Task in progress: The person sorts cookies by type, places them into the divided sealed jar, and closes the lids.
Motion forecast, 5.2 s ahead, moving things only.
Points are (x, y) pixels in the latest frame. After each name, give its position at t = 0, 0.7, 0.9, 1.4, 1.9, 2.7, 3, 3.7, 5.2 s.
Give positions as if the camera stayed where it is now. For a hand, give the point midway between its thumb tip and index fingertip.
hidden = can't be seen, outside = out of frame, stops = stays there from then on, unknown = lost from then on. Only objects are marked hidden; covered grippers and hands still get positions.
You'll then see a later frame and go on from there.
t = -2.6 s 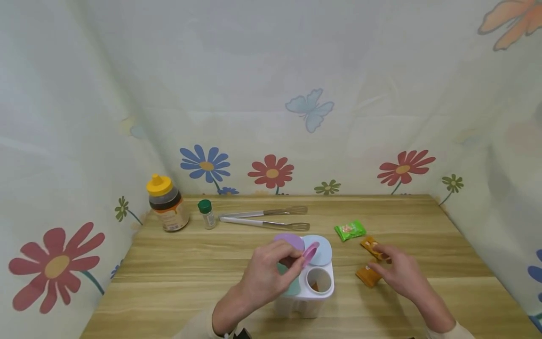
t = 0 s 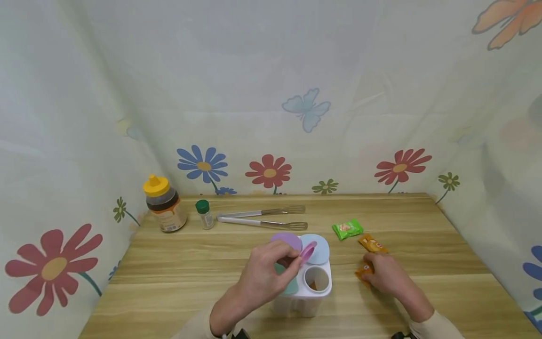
orange cookie packet: (365, 272) (363, 276) (363, 276) (361, 275) (358, 269) (356, 261) (356, 259) (348, 261) (329, 268)
right hand: (355, 267) (355, 271) (354, 271) (354, 268) (355, 266) (357, 259) (357, 258) (349, 258) (333, 261)

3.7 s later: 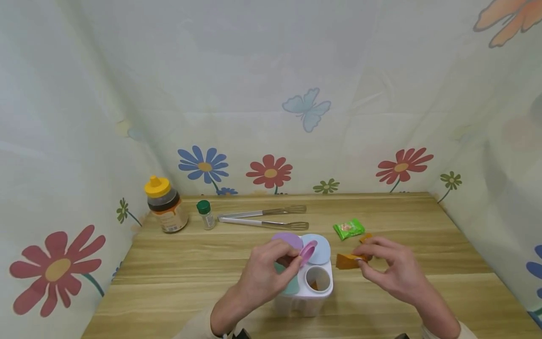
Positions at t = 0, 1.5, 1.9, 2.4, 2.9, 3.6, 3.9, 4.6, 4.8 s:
orange cookie packet: (349, 261) (329, 268) (323, 271) (319, 278) stops
right hand: (349, 258) (334, 261) (325, 263) (319, 270) (316, 272) (314, 272) (313, 274) stops

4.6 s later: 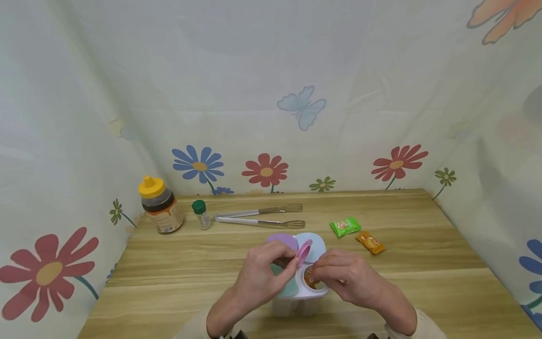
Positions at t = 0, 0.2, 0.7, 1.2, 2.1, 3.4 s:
right hand: (308, 275) (307, 277) (302, 280) (306, 276) (332, 244) (354, 232)

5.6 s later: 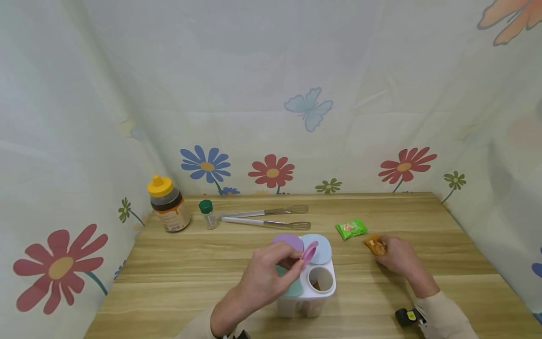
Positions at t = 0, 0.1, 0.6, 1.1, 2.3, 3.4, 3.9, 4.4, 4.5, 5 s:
orange cookie packet: (376, 246) (376, 246) (376, 248) (378, 243) (371, 240) (354, 246) (346, 250) (340, 256) (338, 259) (335, 262)
right hand: (370, 247) (370, 248) (370, 249) (374, 244) (365, 238) (354, 242) (348, 245) (341, 251) (340, 253) (337, 255)

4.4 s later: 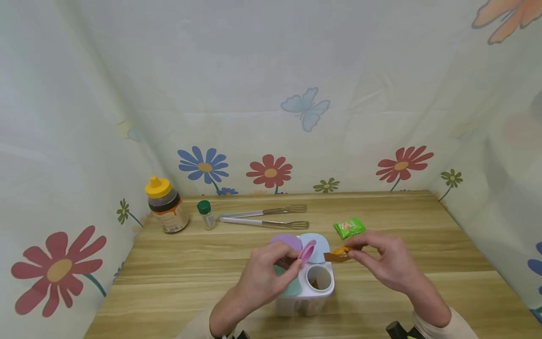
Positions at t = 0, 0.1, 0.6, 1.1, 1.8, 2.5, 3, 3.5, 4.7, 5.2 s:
orange cookie packet: (337, 255) (335, 258) (333, 261) (329, 266) (317, 274) (315, 279) (315, 279) (316, 280) stops
right hand: (339, 250) (337, 252) (334, 254) (331, 258) (317, 271) (311, 274) (310, 275) (313, 277) (310, 279) (316, 276)

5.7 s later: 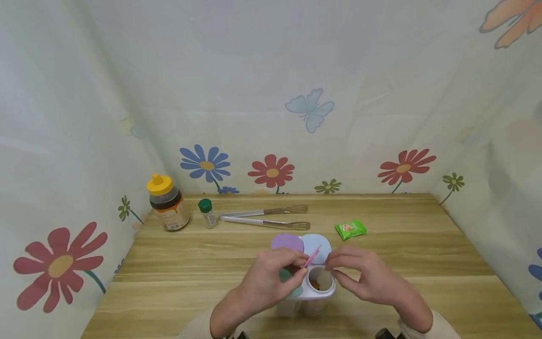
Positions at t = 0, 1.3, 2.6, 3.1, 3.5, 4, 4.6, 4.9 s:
pink jar lid: (313, 256) (323, 279) stops
left hand: (302, 267) (316, 286) (319, 287) (306, 283) (286, 271) (280, 267) stops
right hand: (323, 269) (330, 260) (330, 260) (326, 264) (319, 267) (315, 266) stops

